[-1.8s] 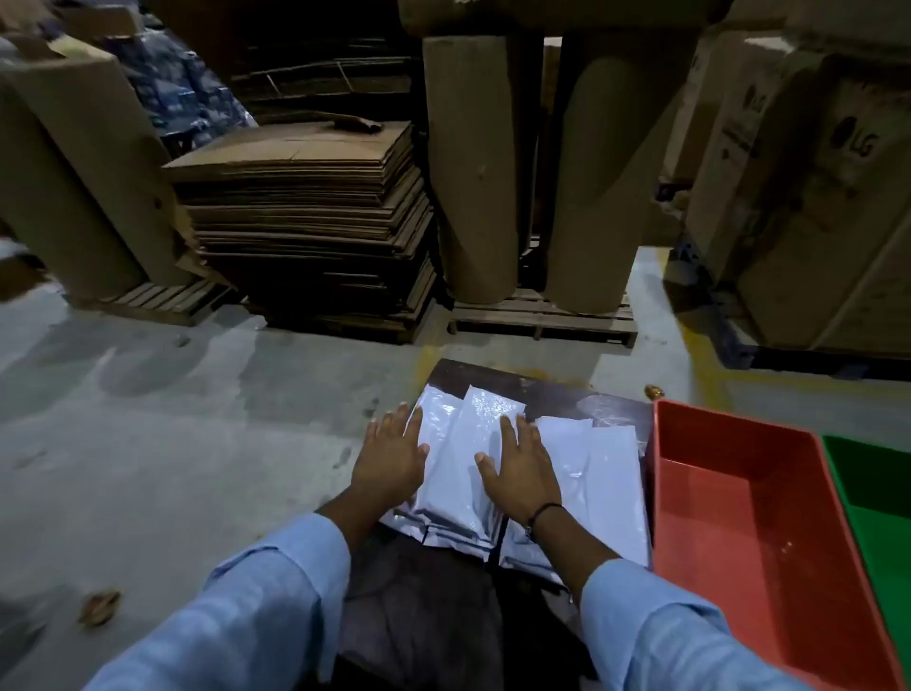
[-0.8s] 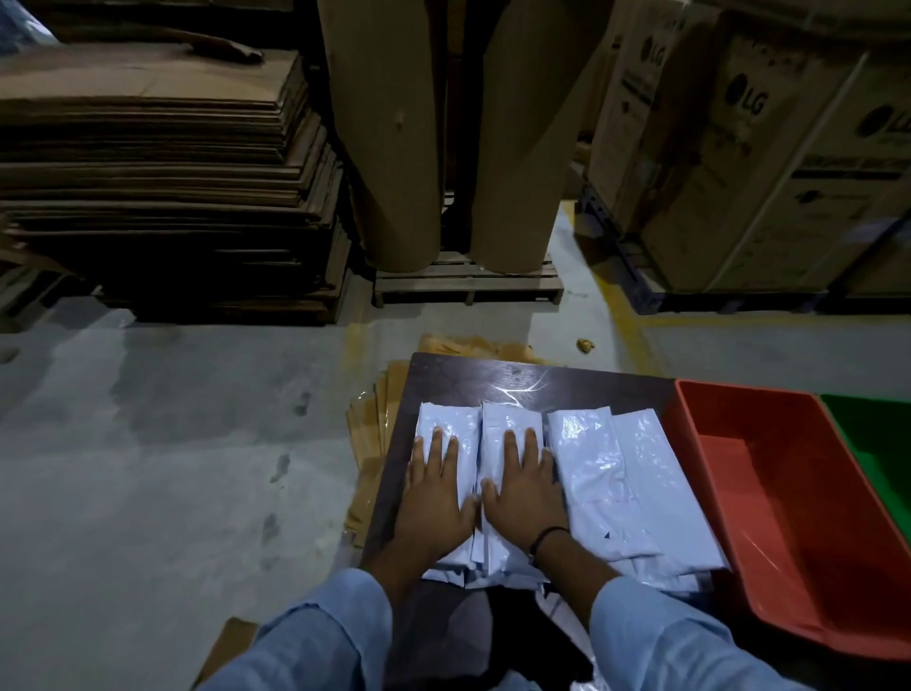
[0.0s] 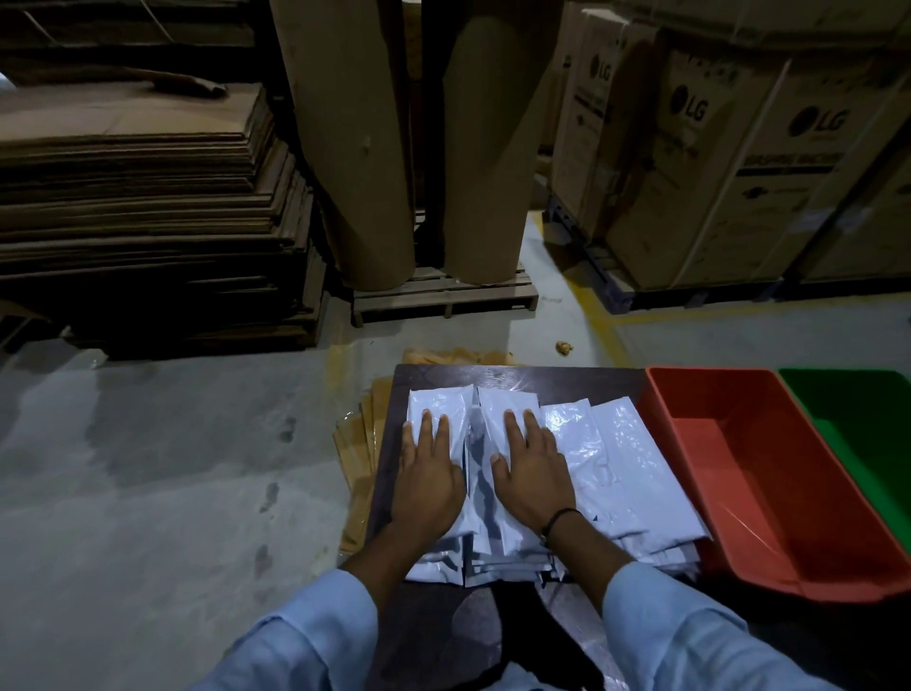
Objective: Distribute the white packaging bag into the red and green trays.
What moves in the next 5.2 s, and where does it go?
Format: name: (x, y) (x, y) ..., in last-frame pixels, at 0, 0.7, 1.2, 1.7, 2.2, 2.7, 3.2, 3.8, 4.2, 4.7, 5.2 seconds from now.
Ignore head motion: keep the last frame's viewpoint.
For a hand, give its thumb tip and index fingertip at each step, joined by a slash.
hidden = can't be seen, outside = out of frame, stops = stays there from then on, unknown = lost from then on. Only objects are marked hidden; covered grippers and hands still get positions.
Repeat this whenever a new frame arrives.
white packaging bag: (512, 470) (662, 445) (785, 485) (749, 489) (747, 497) (758, 500) stops
white packaging bag: (438, 464) (592, 442) (694, 458) (716, 476) (717, 473) (719, 480) (711, 499) (715, 496) (715, 504) stops
left hand: (454, 461)/(447, 426) (607, 440)/(599, 391) (703, 452)/(685, 409) (723, 472)/(701, 426) (721, 472)/(702, 424) (734, 489)/(697, 448) (730, 497)/(694, 452) (734, 493)/(688, 453) (740, 452)/(697, 418) (627, 451)/(591, 417) (492, 462)/(458, 438)
right hand: (498, 454)/(513, 411) (651, 429)/(664, 385) (768, 470)/(764, 427) (724, 499)/(718, 448) (736, 496)/(720, 456) (820, 476)/(799, 444) (814, 477)/(794, 439) (815, 476)/(795, 434) (789, 467)/(784, 429) (690, 457)/(685, 418) (556, 484)/(555, 445)

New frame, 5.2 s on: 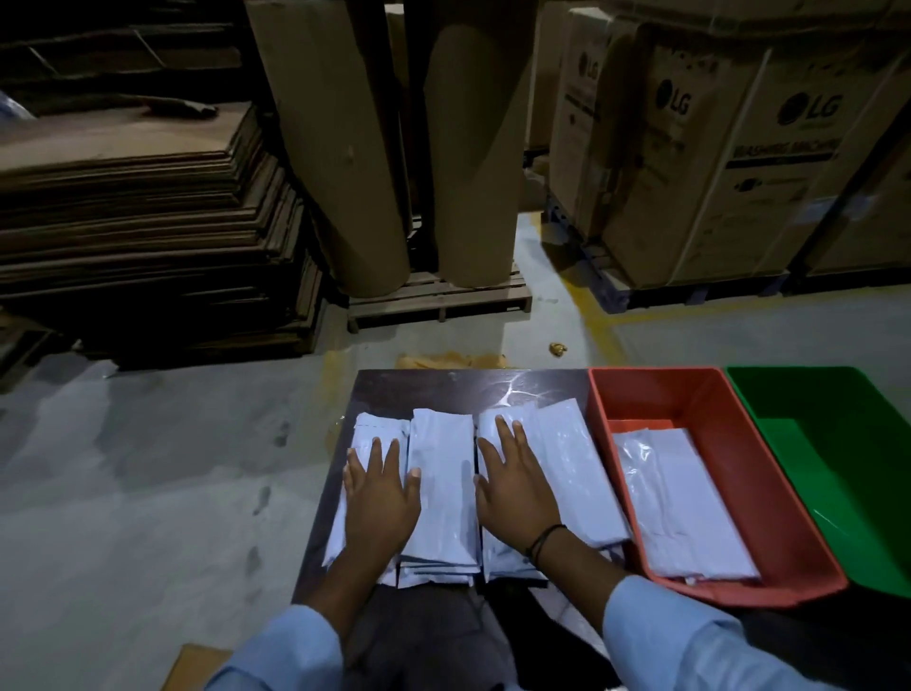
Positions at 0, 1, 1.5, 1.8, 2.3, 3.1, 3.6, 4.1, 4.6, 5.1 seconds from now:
white packaging bag: (441, 487) (439, 487) (439, 490) (441, 488) (450, 454) (772, 464) (890, 494) (818, 485) (808, 480) (834, 491)
white packaging bag: (367, 489) (368, 492) (363, 497) (358, 494) (372, 456) (668, 466) (825, 468) (821, 462) (814, 461) (846, 465)
left hand: (414, 466)/(392, 441) (396, 490)/(376, 447) (387, 492)/(369, 449) (379, 489)/(361, 445) (406, 450)/(386, 407) (700, 445)/(674, 397) (845, 472)/(813, 418) (838, 474)/(808, 416) (833, 473)/(804, 416) (873, 481)/(833, 426)
right hand: (483, 487)/(484, 448) (411, 488)/(422, 437) (403, 484)/(422, 436) (405, 483)/(421, 425) (417, 447)/(435, 387) (730, 446)/(759, 382) (848, 486)/(846, 422) (794, 477)/(799, 429) (783, 470)/(790, 434) (904, 447)/(898, 416)

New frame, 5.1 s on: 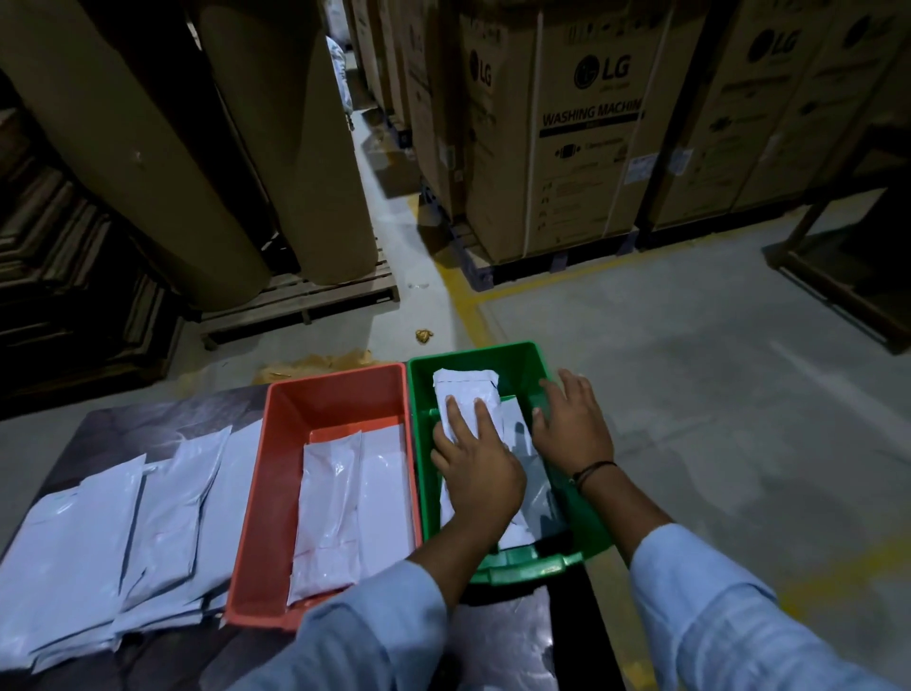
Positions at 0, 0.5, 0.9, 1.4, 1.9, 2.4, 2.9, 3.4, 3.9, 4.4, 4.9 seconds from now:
white packaging bag: (474, 452) (464, 473) (465, 477) stops
white packaging bag: (90, 551) (90, 551) (90, 551) (90, 551) (90, 551) (90, 551) (90, 551) (90, 551) (103, 559) (111, 566) (91, 529)
white packaging bag: (28, 573) (28, 573) (28, 573) (28, 573) (28, 573) (28, 573) (28, 573) (28, 573) (16, 583) (31, 586) outside
left hand: (504, 461)/(479, 411) (493, 471)/(472, 431) (494, 477)/(468, 443) (509, 497)/(478, 465) (509, 479)/(483, 433) (322, 475)/(318, 444) (77, 547)/(86, 517) (8, 588)/(17, 555) (30, 597)/(13, 572) (43, 574)/(21, 520) outside
right hand: (543, 421)/(548, 390) (551, 439)/(547, 401) (557, 445)/(544, 395) (554, 450)/(537, 401) (540, 444)/(535, 398) (382, 449)/(383, 402) (175, 509)/(186, 465) (13, 568)/(68, 512) (40, 594)/(94, 523) (59, 581)/(80, 516) (48, 540)/(53, 481)

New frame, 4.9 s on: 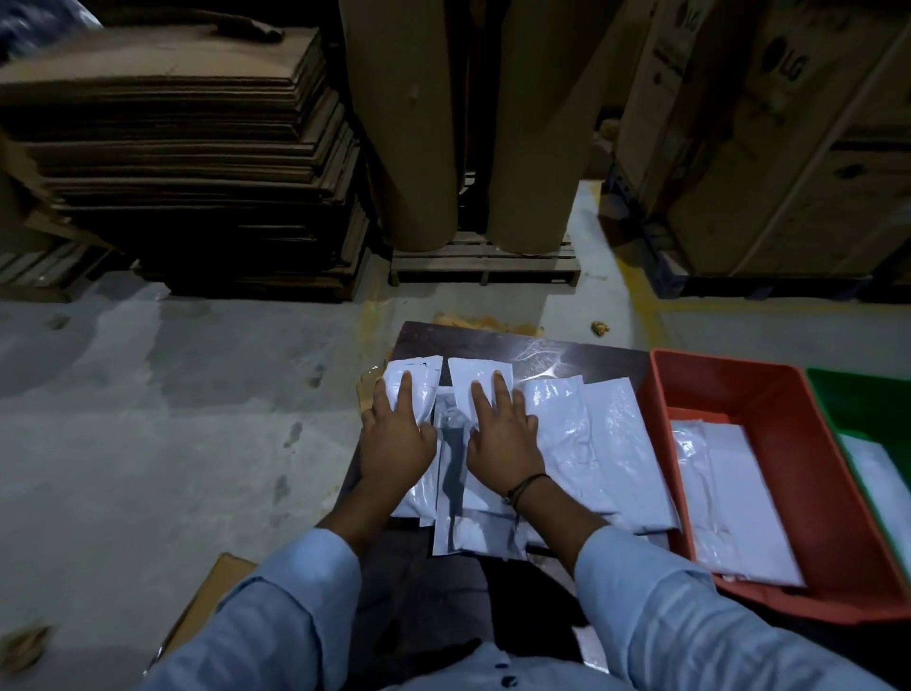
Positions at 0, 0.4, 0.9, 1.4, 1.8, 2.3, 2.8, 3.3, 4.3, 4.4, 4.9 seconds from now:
white packaging bag: (485, 435) (613, 410) (770, 491) (745, 502) (757, 504) stops
white packaging bag: (411, 436) (522, 422) (656, 446) (675, 463) (754, 483) (708, 490) stops
white packaging bag: (481, 520) (481, 520) (481, 520) (481, 520) (481, 520) (481, 520) (481, 520) (481, 520) (481, 520) (496, 483) (484, 479)
left hand: (425, 423)/(403, 374) (541, 410)/(520, 355) (685, 427)/(660, 371) (698, 439)/(667, 384) (767, 466)/(738, 406) (743, 488)/(707, 434) (773, 480)/(720, 427) (701, 443)/(671, 401) (439, 478)/(429, 445) (440, 480)/(432, 447) (428, 491)/(419, 456)
right hand: (473, 434)/(479, 382) (604, 407)/(614, 352) (747, 477)/(765, 430) (720, 487)/(733, 450) (800, 475)/(808, 428) (812, 494)/(807, 441) (821, 499)/(806, 444) (744, 472)/(741, 427) (490, 471)/(491, 434) (477, 475)/(484, 436) (453, 492)/(467, 439)

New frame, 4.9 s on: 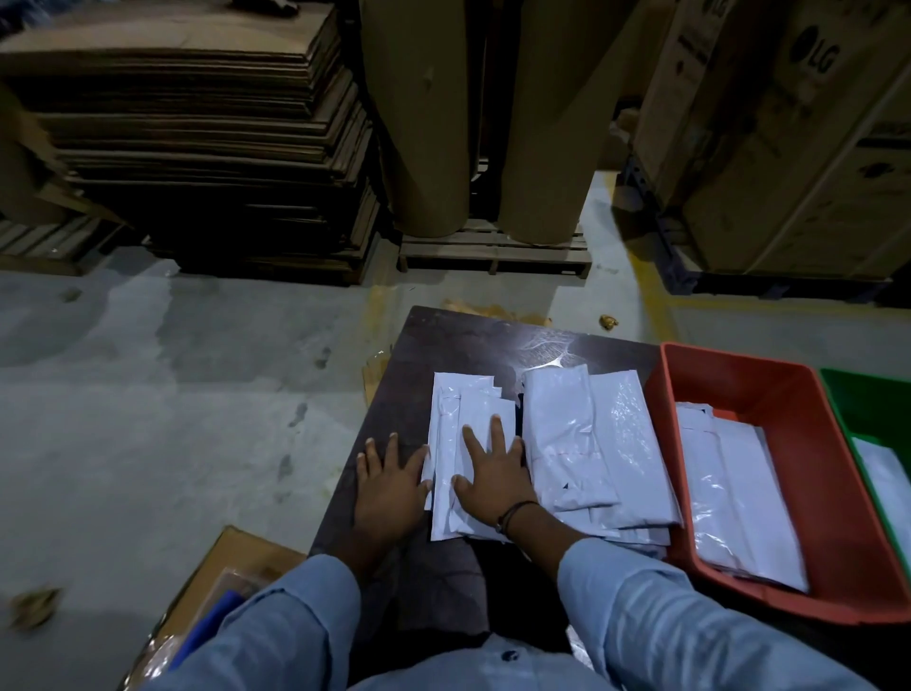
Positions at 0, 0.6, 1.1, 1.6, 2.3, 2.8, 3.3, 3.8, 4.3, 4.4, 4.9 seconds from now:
white packaging bag: (485, 466) (512, 418) (564, 442) (559, 445) (718, 435) (863, 455) outside outside outside stops
white packaging bag: (458, 456) (458, 456) (467, 455) (461, 435) (604, 413) (771, 436) outside outside outside (909, 515) (910, 523)
left hand: (429, 475)/(422, 440) (466, 460)/(456, 417) (485, 478)/(461, 421) (467, 452)/(454, 396) (608, 428)/(596, 367) (766, 450)/(749, 386) outside/(894, 420) outside outside/(900, 450) outside/(881, 464) outside/(901, 475)
right hand: (455, 476)/(470, 425) (491, 418)/(507, 375) (550, 453)/(555, 404) (551, 448)/(555, 398) (697, 442)/(712, 388) (862, 468)/(875, 411) outside outside/(905, 499) outside outside outside

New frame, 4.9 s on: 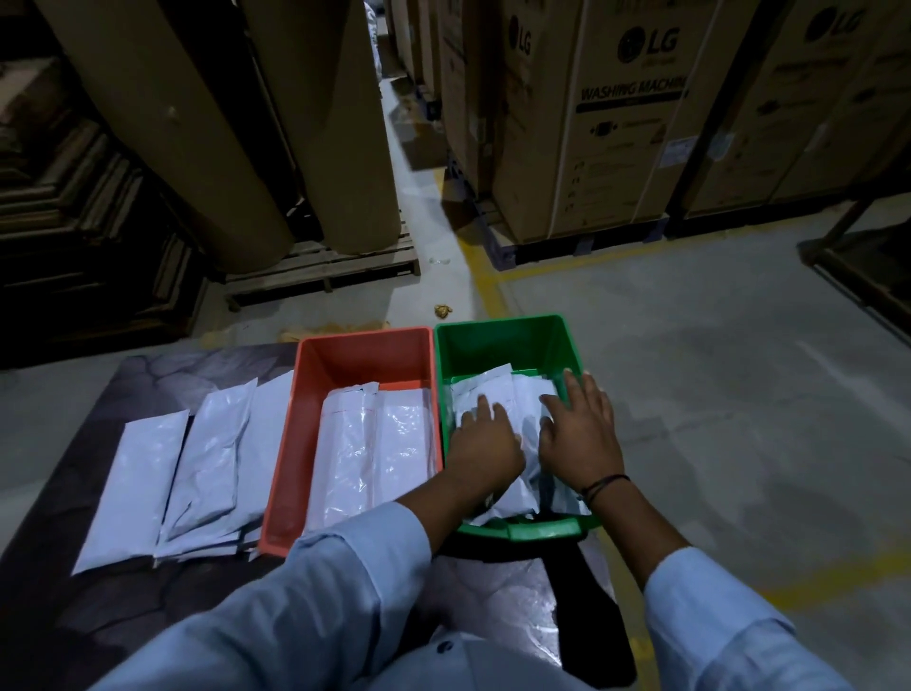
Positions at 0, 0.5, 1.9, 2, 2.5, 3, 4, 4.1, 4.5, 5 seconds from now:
white packaging bag: (211, 457) (211, 457) (206, 464) (207, 464) (195, 444) (240, 395) (396, 452) stops
white packaging bag: (134, 490) (134, 490) (140, 490) (140, 492) (118, 466) (157, 410) (294, 424) (301, 423) (348, 449) (346, 445)
left hand: (515, 436)/(491, 402) (321, 400)/(323, 373) (152, 502)/(133, 463) (150, 504)/(130, 464) (128, 473)/(105, 435) (159, 426)/(140, 382) (310, 431)/(281, 388) (318, 430)/(289, 388) (360, 446)/(337, 407) (369, 446)/(346, 411)
right hand: (550, 426)/(550, 406) (400, 395)/(399, 372) (172, 490)/(184, 435) (173, 489)/(182, 435) (167, 456)/(175, 407) (211, 404)/(214, 357) (359, 465)/(391, 432) (362, 459)/(387, 440) (416, 453)/(419, 425) (417, 456)/(416, 424)

